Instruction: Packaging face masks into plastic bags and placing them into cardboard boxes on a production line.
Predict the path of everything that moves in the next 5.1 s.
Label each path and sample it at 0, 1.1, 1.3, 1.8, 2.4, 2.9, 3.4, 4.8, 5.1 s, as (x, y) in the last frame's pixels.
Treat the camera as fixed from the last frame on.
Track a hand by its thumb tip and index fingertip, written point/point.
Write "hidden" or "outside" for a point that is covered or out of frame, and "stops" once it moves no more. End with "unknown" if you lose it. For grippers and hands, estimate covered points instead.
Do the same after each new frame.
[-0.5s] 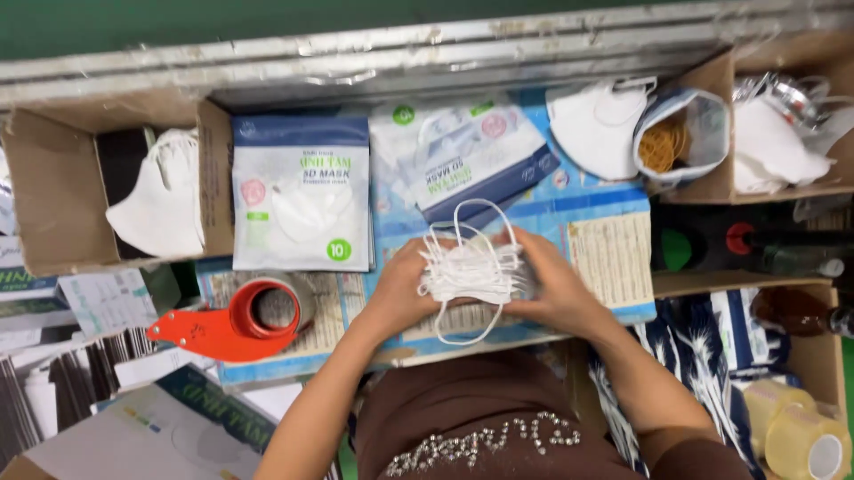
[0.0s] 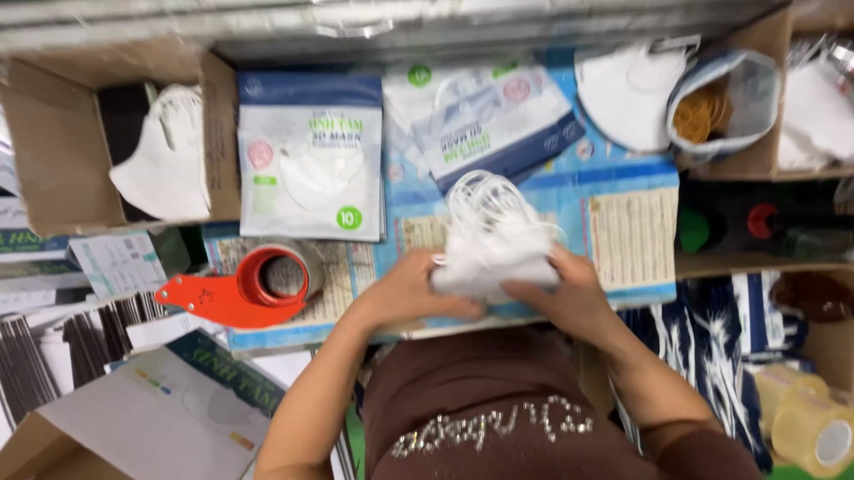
stack of white face masks: (494, 256) (591, 205) (577, 207) (567, 224) (571, 232) (560, 223) (589, 228) hidden hidden
plastic mask bag with blue top: (500, 129) (497, 129) (491, 130) (497, 137) (516, 154) (481, 154) (486, 186) (499, 286) (464, 276)
left hand: (459, 312)/(473, 274) (481, 179)/(480, 174) (480, 178)/(476, 176) (488, 187)/(486, 183) (536, 222)/(536, 211) (510, 230)/(509, 223) (536, 238)/(527, 236) (510, 257)/(502, 252) (446, 227)/(434, 219)
right hand: (512, 302)/(521, 255) (549, 217)/(541, 199) (544, 219)/(536, 200) (542, 232)/(545, 202) (550, 242)/(543, 215) (535, 238)/(533, 205) (535, 250)/(537, 235) (527, 291)/(532, 292) (536, 287)/(537, 286)

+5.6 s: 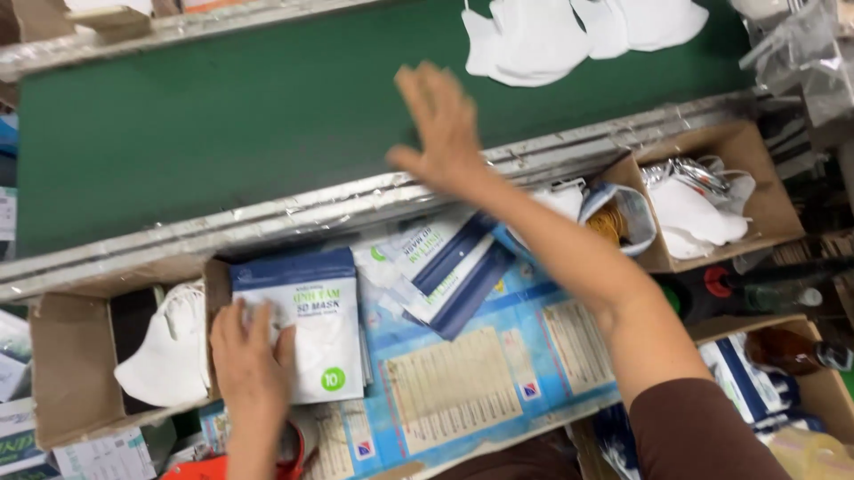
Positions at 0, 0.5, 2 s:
stack of white face masks: (527, 43) (471, 52) (514, 388)
left hand: (285, 331)/(255, 305) (321, 322)/(284, 295) (464, 372)/(468, 350)
right hand: (399, 161)/(413, 73) (496, 80)/(488, 54) (502, 384)/(487, 341)

